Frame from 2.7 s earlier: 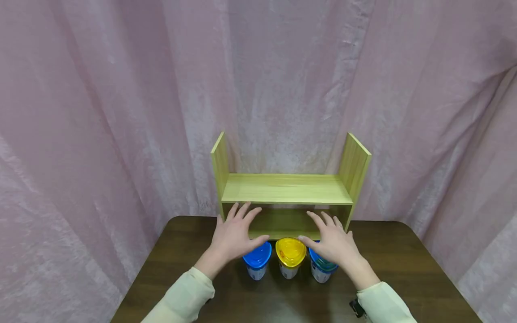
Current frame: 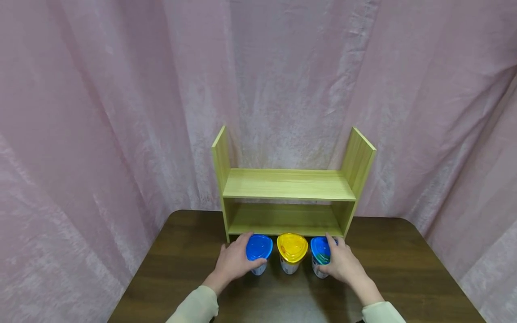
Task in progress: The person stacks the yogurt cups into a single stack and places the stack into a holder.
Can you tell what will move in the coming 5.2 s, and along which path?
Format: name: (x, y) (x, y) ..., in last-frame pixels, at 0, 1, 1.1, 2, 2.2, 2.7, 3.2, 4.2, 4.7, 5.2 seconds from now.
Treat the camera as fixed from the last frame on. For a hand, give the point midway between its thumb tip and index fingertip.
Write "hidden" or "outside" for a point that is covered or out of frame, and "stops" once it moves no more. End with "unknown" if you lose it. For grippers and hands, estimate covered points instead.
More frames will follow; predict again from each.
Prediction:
yogurt cup with blue and green lid: (321, 256) (332, 241) (331, 239) (310, 221) (305, 222) (292, 226) (279, 227) (264, 228) (260, 229) (257, 229)
right hand: (318, 249) (327, 234) (325, 232) (306, 215) (302, 214) (287, 219) (274, 220) (259, 220) (254, 222) (252, 221)

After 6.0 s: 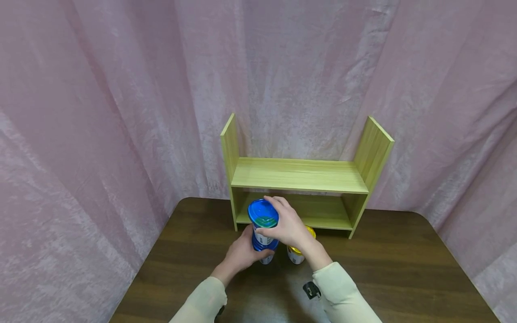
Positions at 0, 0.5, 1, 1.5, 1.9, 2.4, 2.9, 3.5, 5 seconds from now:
yogurt cup with yellow lid: (296, 253) (296, 253) (296, 253) (296, 253) (296, 253) (297, 243) (300, 241) (302, 241) (307, 229)
right hand: (258, 213) (258, 214) (261, 214) (277, 219) (284, 228) (291, 235) (295, 234) (297, 236) (303, 225)

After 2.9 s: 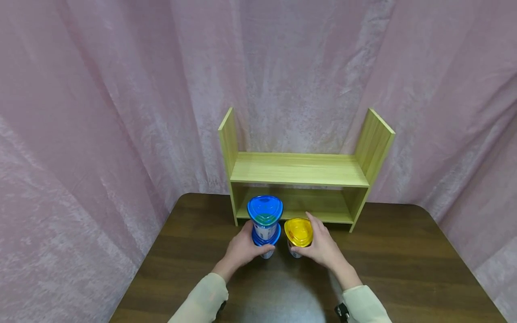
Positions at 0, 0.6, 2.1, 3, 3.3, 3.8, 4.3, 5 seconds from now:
yogurt cup with yellow lid: (298, 237) (300, 237) (305, 225) (304, 213) (306, 209) (305, 202) (302, 194) (290, 182)
right hand: (295, 229) (297, 231) (303, 220) (303, 207) (304, 203) (305, 195) (301, 187) (291, 174)

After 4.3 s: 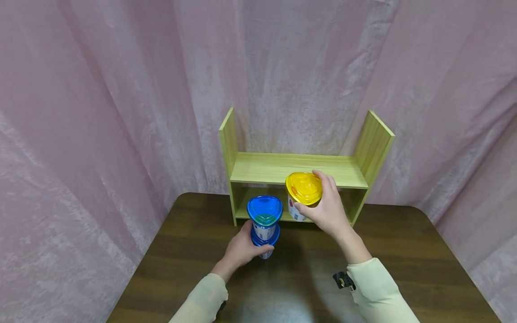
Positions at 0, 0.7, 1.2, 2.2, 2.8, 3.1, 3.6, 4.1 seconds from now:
yogurt cup with yellow lid: (303, 195) (292, 182) (283, 181) (268, 186) stops
right hand: (301, 188) (291, 175) (281, 173) (266, 178) stops

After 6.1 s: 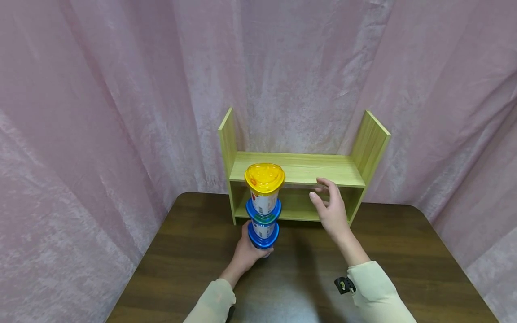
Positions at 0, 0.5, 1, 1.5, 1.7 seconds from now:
right hand: (311, 185) (334, 182) (356, 181) (367, 178) (367, 174)

